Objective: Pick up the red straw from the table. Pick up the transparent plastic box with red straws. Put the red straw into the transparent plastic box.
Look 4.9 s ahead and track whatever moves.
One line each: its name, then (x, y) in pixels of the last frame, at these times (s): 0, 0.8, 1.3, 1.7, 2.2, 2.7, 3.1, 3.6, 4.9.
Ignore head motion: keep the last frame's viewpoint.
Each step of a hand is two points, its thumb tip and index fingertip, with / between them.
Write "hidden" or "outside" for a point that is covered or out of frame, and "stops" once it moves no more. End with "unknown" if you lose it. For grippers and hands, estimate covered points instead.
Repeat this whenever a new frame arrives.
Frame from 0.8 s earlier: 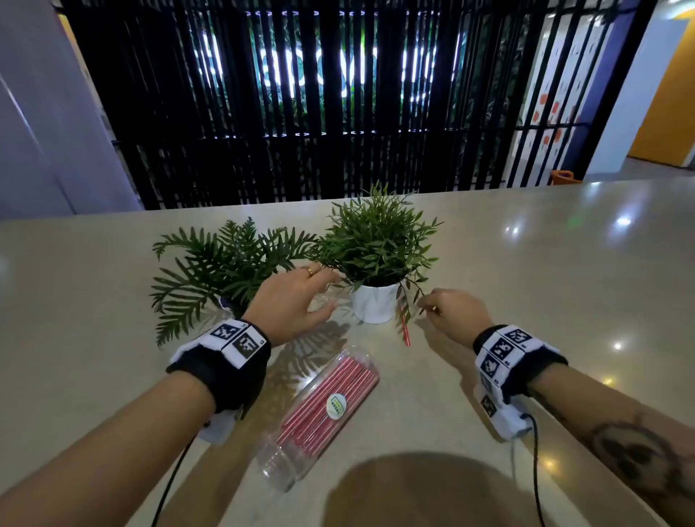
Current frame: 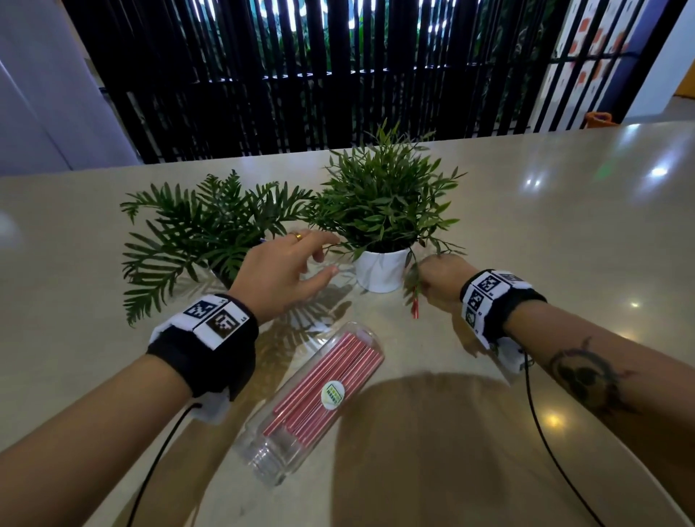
single red straw: (415, 301) (399, 308) (381, 295) (398, 282) (402, 273) (393, 269) (388, 235) (370, 213) hidden
transparent plastic jar with red straws: (314, 401) (314, 401) (314, 401) (313, 402) (342, 423) (365, 404) (302, 301) (267, 255) (308, 265)
left hand: (339, 266)/(339, 239) (335, 259)/(338, 246) (317, 296)/(326, 282) (285, 333)/(359, 331) (307, 415)/(337, 355) (334, 429)/(347, 367) (291, 348)/(284, 281) (269, 305)/(244, 234) (308, 321)/(284, 245)
right hand: (430, 284)/(424, 289) (418, 306)/(415, 310) (397, 294)/(413, 304) (427, 287)/(427, 296) (435, 278)/(428, 289) (427, 278)/(419, 286) (429, 235)/(410, 236) (419, 199)/(399, 204) (386, 201)/(379, 199)

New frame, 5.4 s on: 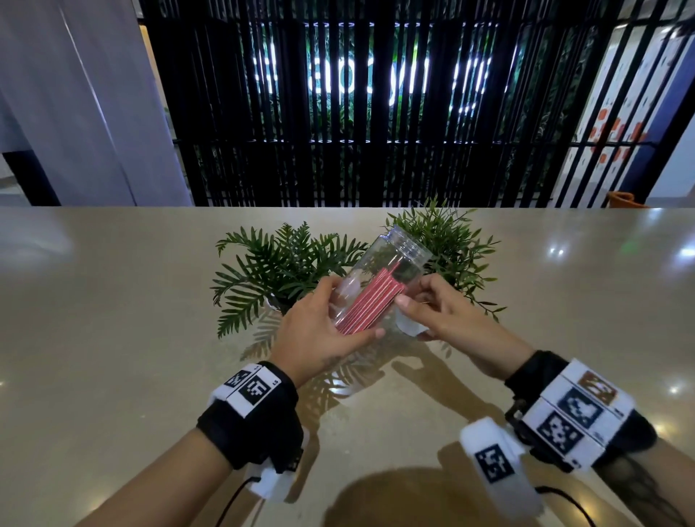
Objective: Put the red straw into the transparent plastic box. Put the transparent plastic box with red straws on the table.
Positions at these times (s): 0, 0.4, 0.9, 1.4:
transparent plastic jar with red straws: (377, 284) (386, 295) (377, 299) (370, 304)
left hand: (389, 333)/(352, 284) (372, 300)/(377, 283) (373, 301)/(357, 272) (365, 307)/(351, 282)
right hand: (394, 300)/(397, 291) (386, 301)/(399, 271) (380, 304)/(389, 266) (376, 310)/(383, 277)

